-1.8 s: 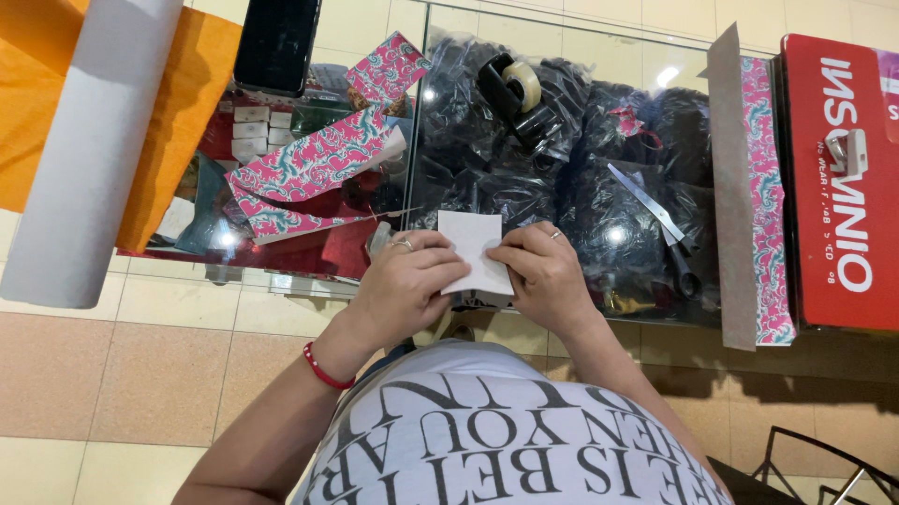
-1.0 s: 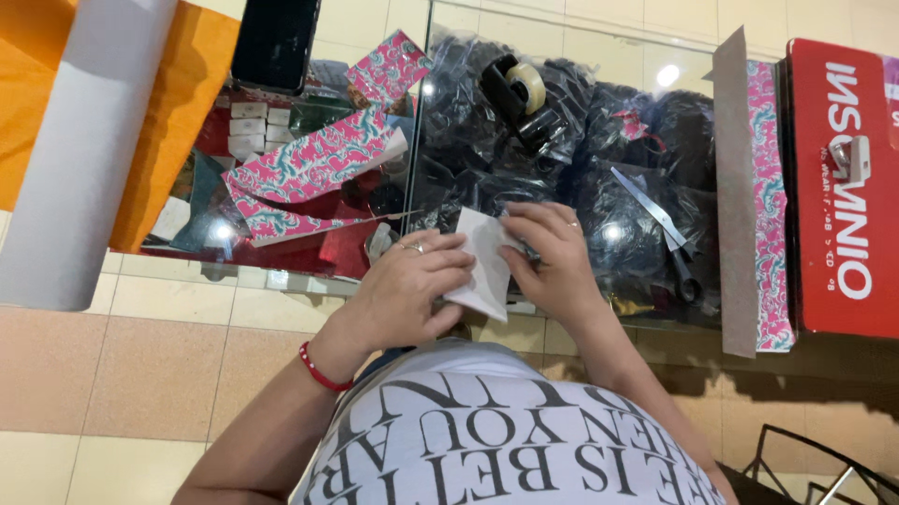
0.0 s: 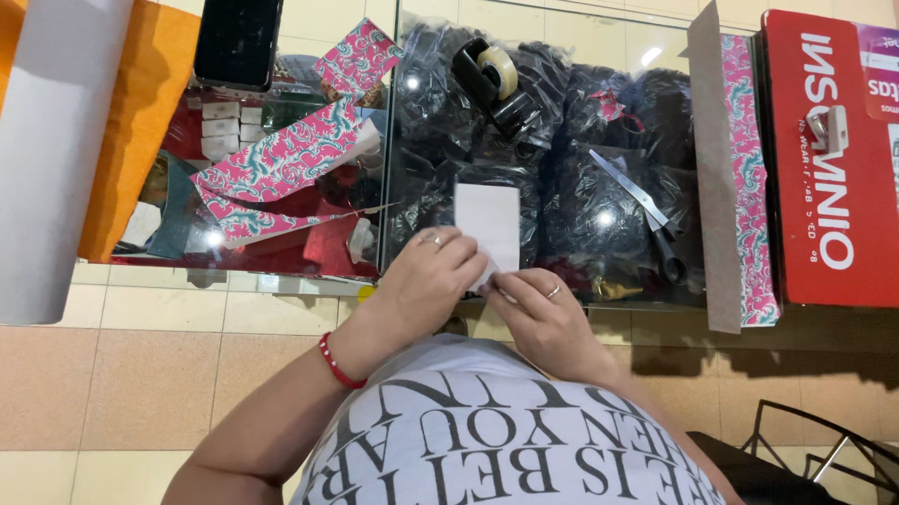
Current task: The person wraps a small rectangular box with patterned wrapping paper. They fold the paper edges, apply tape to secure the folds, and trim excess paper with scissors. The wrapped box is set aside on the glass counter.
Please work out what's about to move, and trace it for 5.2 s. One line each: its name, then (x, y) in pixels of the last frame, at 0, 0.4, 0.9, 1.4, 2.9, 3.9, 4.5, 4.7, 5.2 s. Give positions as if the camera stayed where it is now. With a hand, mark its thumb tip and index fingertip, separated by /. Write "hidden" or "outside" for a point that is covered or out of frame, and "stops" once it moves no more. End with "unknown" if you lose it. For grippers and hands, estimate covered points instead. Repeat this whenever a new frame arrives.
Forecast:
left hand: (483, 271)/(483, 258) (469, 307)/(475, 290) (473, 281)/(480, 263) (477, 268)/(480, 238) (469, 253)/(472, 247) (496, 300)/(498, 268) stops
right hand: (499, 304)/(485, 295) (496, 310)/(487, 304) (508, 275)/(500, 273) (507, 264)/(506, 250) (504, 256)/(509, 241) (514, 258)/(517, 239) (522, 235)/(513, 220) stops

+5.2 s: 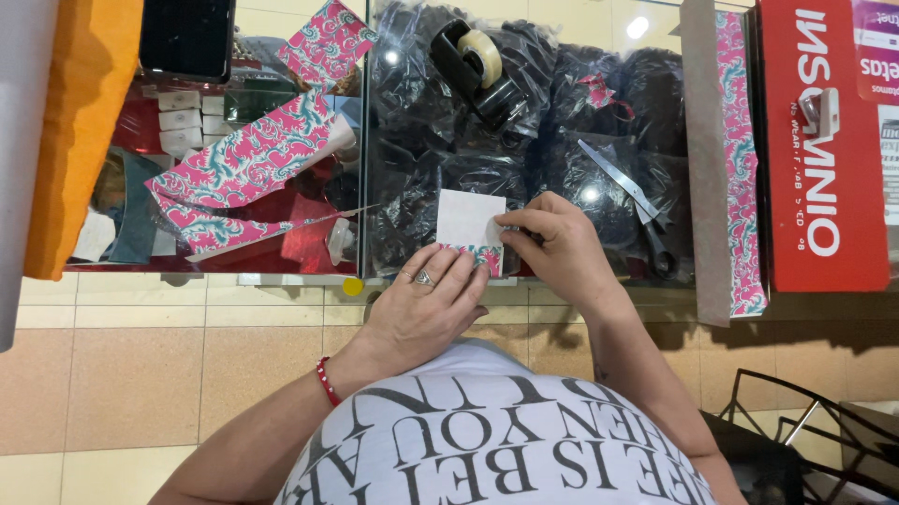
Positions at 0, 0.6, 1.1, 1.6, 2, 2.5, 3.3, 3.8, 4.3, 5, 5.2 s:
right hand: (504, 232)/(498, 220) (505, 233)/(498, 219) (497, 220)/(499, 187) (491, 223)/(492, 196) (485, 236)/(474, 236) (484, 254)/(473, 248) (499, 255)/(486, 249) (522, 253)/(495, 247) (528, 253)/(503, 254) (527, 254)/(497, 252) (515, 256)/(480, 248)

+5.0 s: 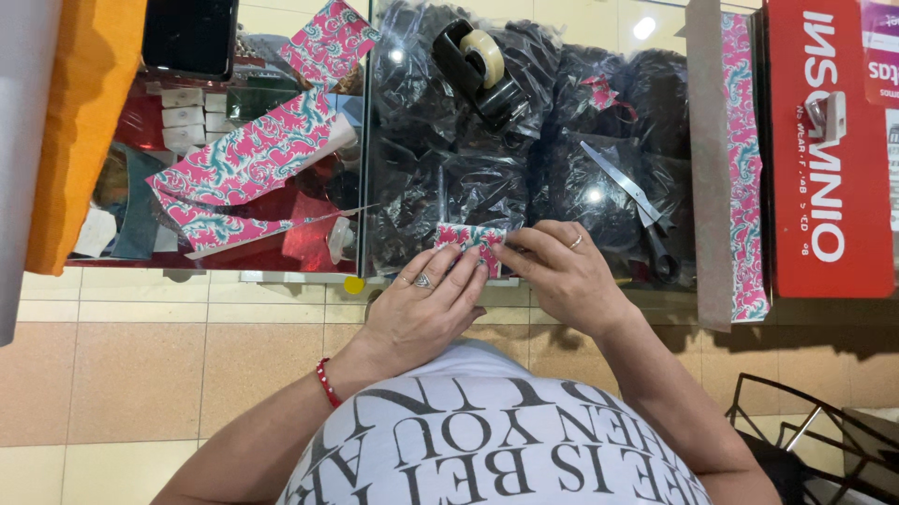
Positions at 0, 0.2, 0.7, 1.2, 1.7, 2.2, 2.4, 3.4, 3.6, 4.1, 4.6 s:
left hand: (487, 304)/(487, 269) (487, 305)/(487, 269) (485, 303)/(483, 271) (482, 302)/(480, 274) (484, 302)/(484, 269) (486, 303)/(485, 269) (487, 306)/(485, 270) (484, 306)/(483, 257) (486, 316)/(481, 257) (483, 330)/(478, 267) (481, 333)/(476, 268)
right hand: (526, 256)/(496, 254) (513, 258)/(478, 249) (505, 254)/(465, 244) (506, 254)/(465, 241) (508, 253)/(476, 245) (519, 251)/(495, 250) (522, 249)/(496, 251) (510, 264)/(482, 260) (505, 265)/(481, 259) (501, 261)/(480, 259) (495, 263)/(494, 261)

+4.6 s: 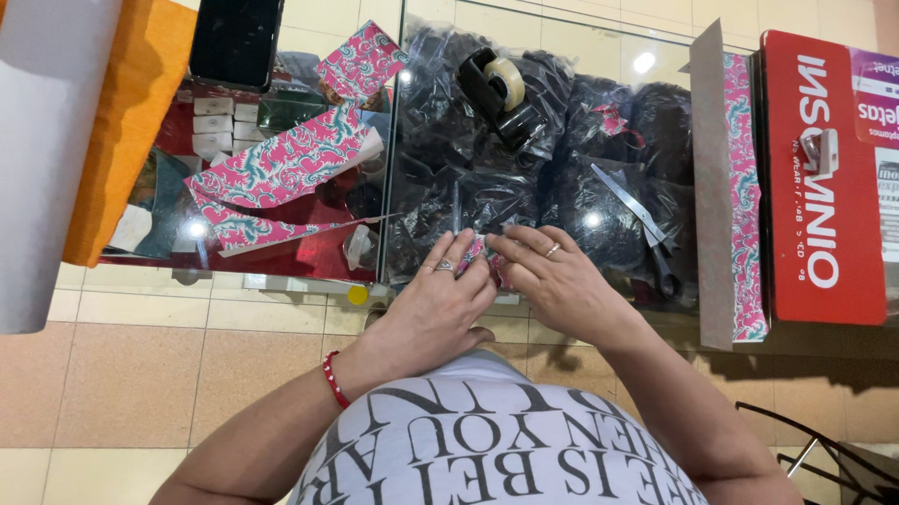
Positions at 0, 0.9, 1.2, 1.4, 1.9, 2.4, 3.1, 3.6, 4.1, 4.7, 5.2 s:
small folded piece of pink patterned wrapping paper with white back: (483, 255) (489, 257) (487, 262) (485, 262) (484, 263) (496, 267) (483, 263) (482, 261) (520, 246) (501, 243) (501, 243)
left hand: (491, 340)/(488, 277) (475, 346)/(489, 276) (447, 332)/(476, 280) (437, 330)/(463, 288) (439, 332)/(439, 294) (473, 336)/(500, 256) (455, 351)/(476, 270) (437, 355)/(466, 285) (529, 235)/(524, 214) (513, 145)/(520, 102) (519, 142)/(539, 104)
right hand: (509, 273)/(507, 271) (511, 315)/(487, 277) (514, 324)/(486, 289) (514, 325)/(487, 289) (513, 324)/(490, 291) (513, 323)/(489, 291) (513, 325)/(490, 290) (516, 322)/(491, 288) (563, 135)/(561, 125) (521, 121)/(524, 120) (542, 136)/(542, 141)

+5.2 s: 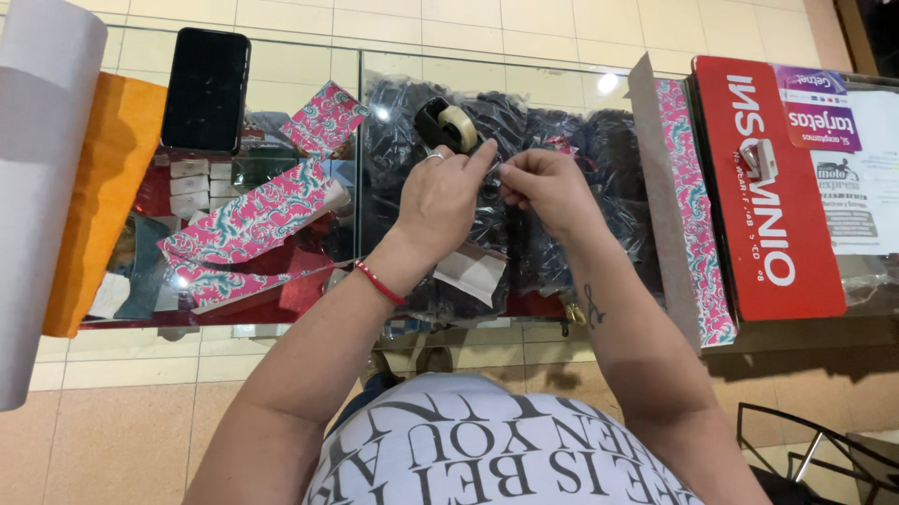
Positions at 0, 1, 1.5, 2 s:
left hand: (478, 177)/(492, 142) (465, 319)/(472, 271) (461, 271)/(468, 257) (469, 293)/(475, 281)
right hand: (499, 170)/(501, 173) (510, 308)/(521, 286) (477, 324)/(479, 307) (471, 320)/(474, 300)

